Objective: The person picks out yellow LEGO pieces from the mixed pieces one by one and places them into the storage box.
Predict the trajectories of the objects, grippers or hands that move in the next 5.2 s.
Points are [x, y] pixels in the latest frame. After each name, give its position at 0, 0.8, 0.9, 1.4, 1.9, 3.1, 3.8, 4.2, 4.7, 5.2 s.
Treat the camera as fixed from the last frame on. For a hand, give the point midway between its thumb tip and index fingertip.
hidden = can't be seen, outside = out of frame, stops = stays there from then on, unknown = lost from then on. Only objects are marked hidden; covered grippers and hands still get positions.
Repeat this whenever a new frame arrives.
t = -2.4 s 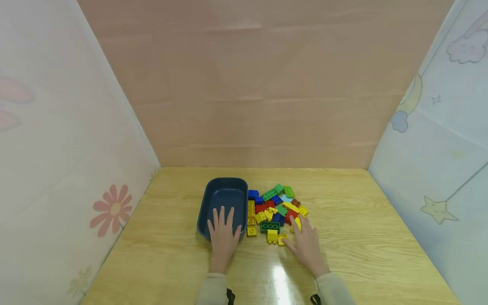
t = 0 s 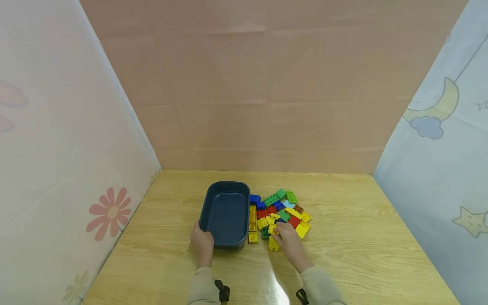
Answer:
small yellow square brick: [273, 229] [236, 229] [233, 230] [233, 239] stops
right hand: [276, 237] [239, 235] [239, 236] [239, 241] [238, 243] [248, 228] [273, 237] [274, 245] stops

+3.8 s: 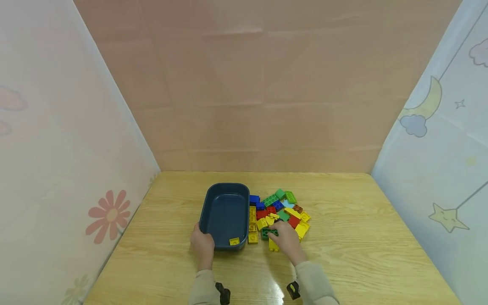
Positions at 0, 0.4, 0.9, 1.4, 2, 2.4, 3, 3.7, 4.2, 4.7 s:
yellow curved brick: [273, 245] [273, 242] [272, 244] [272, 244] [256, 226] [240, 221] hidden hidden hidden hidden
right hand: [272, 237] [273, 245] [273, 250] [273, 248] [258, 229] [244, 223] [235, 231] [233, 236] stops

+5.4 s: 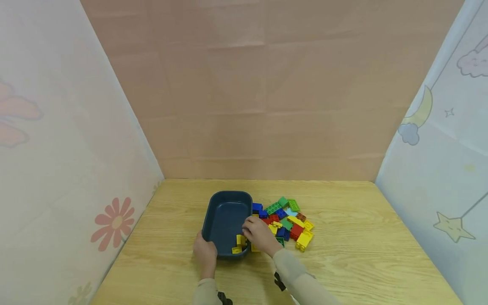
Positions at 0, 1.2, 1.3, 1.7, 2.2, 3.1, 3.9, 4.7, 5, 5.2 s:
large yellow brick: [304, 240] [303, 237] [303, 238] [301, 239] [301, 240] [295, 228] [267, 228] [232, 228] [223, 239] [221, 241]
right hand: [245, 233] [307, 237] [307, 239] [305, 242] [306, 243] [297, 230] [270, 228] [235, 233] [225, 245] [224, 249]

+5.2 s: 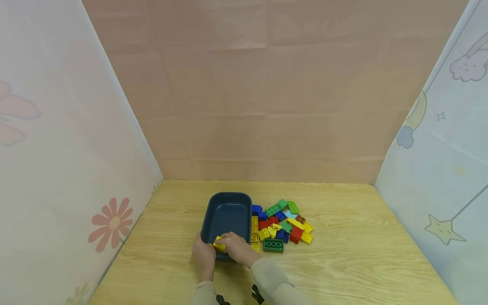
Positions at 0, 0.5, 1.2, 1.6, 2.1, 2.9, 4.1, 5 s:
right hand: [222, 250] [223, 256] [224, 261] [224, 255] [245, 238] [292, 222] [302, 229] [300, 229]

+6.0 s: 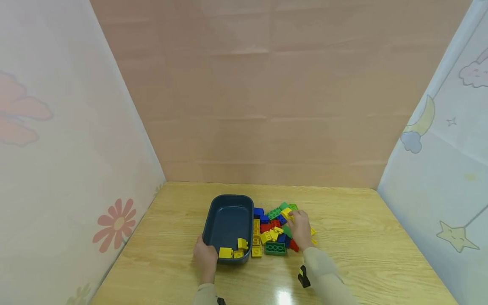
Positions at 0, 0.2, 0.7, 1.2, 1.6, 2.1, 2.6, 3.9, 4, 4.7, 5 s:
long yellow brick: [287, 213] [278, 212] [235, 221] [224, 235] [222, 240] stops
right hand: [292, 221] [282, 218] [240, 230] [228, 243] [228, 246] [226, 247] [225, 251] [242, 235] [246, 232] [278, 230] [279, 233]

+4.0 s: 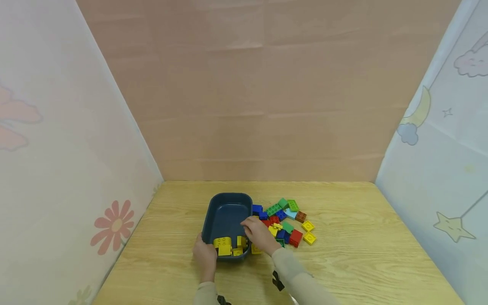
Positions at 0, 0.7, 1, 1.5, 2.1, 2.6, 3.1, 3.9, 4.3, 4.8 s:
small yellow brick: [278, 226] [275, 224] [273, 224] [272, 221] [258, 210] [239, 218] [234, 231] [231, 239] stops
right hand: [245, 230] [277, 227] [278, 230] [277, 225] [262, 214] [241, 223] [236, 234] [237, 242] [238, 244] [236, 238]

